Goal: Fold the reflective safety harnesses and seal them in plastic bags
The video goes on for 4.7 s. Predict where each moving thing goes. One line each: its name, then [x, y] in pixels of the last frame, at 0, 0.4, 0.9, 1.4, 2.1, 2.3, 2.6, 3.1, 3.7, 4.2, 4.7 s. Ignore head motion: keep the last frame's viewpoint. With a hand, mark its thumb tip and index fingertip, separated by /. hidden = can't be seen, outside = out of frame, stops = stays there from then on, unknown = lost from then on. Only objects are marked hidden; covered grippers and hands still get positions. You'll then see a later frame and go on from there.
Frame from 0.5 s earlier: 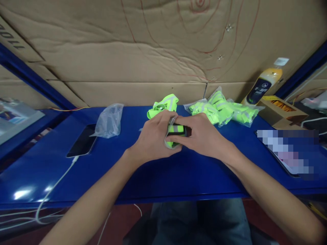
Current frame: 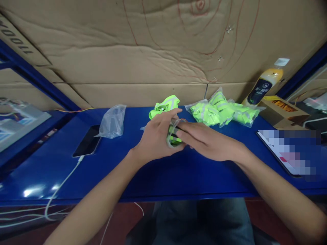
neon reflective safety harness: [174, 137] [172, 139] [162, 142] [177, 152] [178, 139] [176, 142] [175, 145] [181, 138] [177, 135] [181, 132] [179, 134]
clear plastic zip bag: [172, 135] [170, 136] [163, 136] [177, 145] [179, 134] [177, 135] [176, 140] [181, 133] [178, 131] [182, 128] [180, 130]
left hand: [184, 140]/[184, 113] [183, 141]/[186, 109] [180, 142]/[169, 91] [163, 94]/[180, 96] [188, 121]/[188, 111] [186, 121]/[188, 114] [180, 114]/[184, 116] [185, 117]/[187, 117] [172, 108]/[176, 120] [172, 107]/[179, 113] [174, 108]/[174, 114]
right hand: [175, 135]/[174, 139] [178, 137]/[177, 141] [176, 131]/[182, 118] [183, 115]/[185, 123] [183, 126]/[183, 115] [173, 139]/[172, 130] [176, 137]/[178, 136] [186, 119]/[193, 125] [186, 118]/[192, 110] [192, 109]/[200, 114] [186, 112]/[191, 112]

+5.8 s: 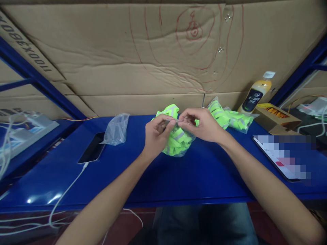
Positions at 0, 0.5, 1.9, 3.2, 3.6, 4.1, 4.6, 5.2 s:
neon reflective safety harness: [178, 142] [177, 140] [174, 140] [176, 142] [175, 142] [174, 142] [173, 132] [140, 120]
clear plastic zip bag: [178, 138] [177, 136] [175, 136] [177, 138] [176, 139] [174, 139] [173, 126] [140, 118]
left hand: [178, 120]/[175, 122] [175, 119]/[173, 120] [171, 118]/[171, 120] [177, 121]/[177, 121] [176, 120]/[174, 122] [176, 121]/[175, 121] [176, 122]/[172, 113] [145, 115]/[126, 109]
right hand: [179, 123]/[182, 125] [183, 123]/[189, 125] [187, 123]/[192, 124] [180, 123]/[184, 125] [179, 123]/[184, 127] [175, 124]/[180, 126] [186, 113]/[185, 114] [193, 124]/[196, 114]

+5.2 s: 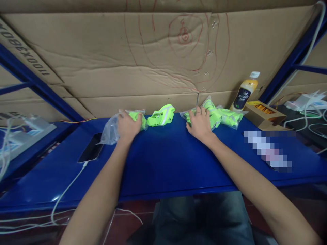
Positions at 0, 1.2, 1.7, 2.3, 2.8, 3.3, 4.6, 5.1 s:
neon reflective safety harness: [161, 116] [161, 116] [166, 119] [172, 123] [183, 116] [178, 117] [180, 118] [171, 127]
clear plastic zip bag: [110, 131] [105, 135] [118, 115] [155, 134] [155, 133] [142, 140] stops
left hand: [141, 115]/[123, 110] [129, 117]/[119, 116] [118, 114]/[108, 107] [157, 125]/[160, 116] [163, 118]/[160, 104] [170, 117]/[166, 113] [178, 129]/[170, 105] [160, 110]/[166, 115]
right hand: [188, 122]/[191, 113] [171, 136]/[168, 119] [172, 130]/[168, 121] [177, 127]/[177, 119] [188, 109]/[189, 110] [189, 107]/[190, 113] [193, 102]/[197, 105] [173, 123]/[177, 104]

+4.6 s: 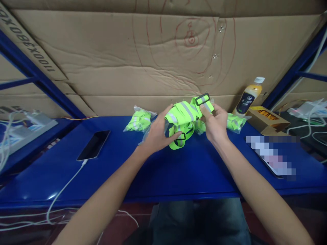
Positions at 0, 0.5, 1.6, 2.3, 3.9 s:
neon reflective safety harness: [184, 120] [174, 129] [180, 139] [175, 148] [178, 147]
left hand: [181, 131]/[174, 107] [164, 111]/[170, 117] [178, 124]/[171, 105] [174, 120]/[173, 120] [180, 130]/[182, 121]
right hand: [198, 104]/[202, 108] [177, 125]/[181, 106] [193, 109]/[190, 111] [186, 117]/[184, 112] [185, 118]/[185, 122]

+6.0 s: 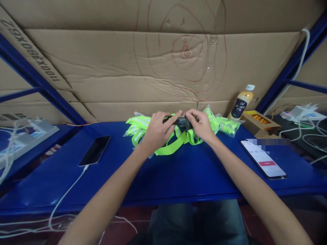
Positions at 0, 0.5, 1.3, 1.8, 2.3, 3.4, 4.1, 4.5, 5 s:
neon reflective safety harness: [171, 134] [172, 137] [173, 134] [173, 133] [181, 129] [175, 102] [177, 109] [176, 106] [180, 104]
left hand: [174, 124]/[180, 111] [182, 137]/[180, 119] [185, 139]/[185, 117] [174, 116]/[179, 118] [181, 119]/[181, 115] [174, 92]/[168, 83] [179, 86]/[181, 95] [179, 111]/[177, 101] [182, 95]/[174, 87]
right hand: [185, 112]/[186, 119] [185, 118]/[185, 125] [182, 121]/[178, 123] [187, 124]/[179, 121] [193, 120]/[189, 102] [186, 101]/[183, 86] [187, 94]/[178, 94] [180, 107]/[177, 87] [192, 93]/[183, 93]

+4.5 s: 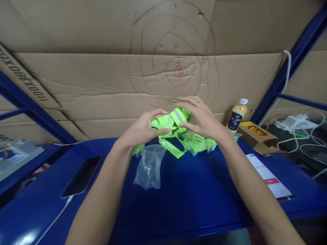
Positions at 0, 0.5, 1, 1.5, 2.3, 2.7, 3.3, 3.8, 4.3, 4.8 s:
neon reflective safety harness: [172, 127] [176, 124] [169, 126] [176, 129] [165, 128] [175, 126] [168, 126] [174, 124] [176, 129] [174, 134]
left hand: [175, 132]/[172, 121] [177, 117]/[170, 106] [170, 121]/[165, 107] [180, 120]/[177, 112] [167, 133]/[169, 121] [177, 133]/[173, 121] [169, 121]/[169, 117] [177, 127]/[172, 110] [180, 127]/[175, 116] [187, 134]/[181, 123]
right hand: [176, 127]/[172, 107] [188, 112]/[179, 111] [177, 126]/[169, 105] [183, 129]/[182, 122] [179, 134]/[170, 114] [183, 130]/[188, 126] [179, 122]/[172, 115] [177, 112]/[179, 112] [187, 103]/[189, 113] [179, 109]/[181, 120]

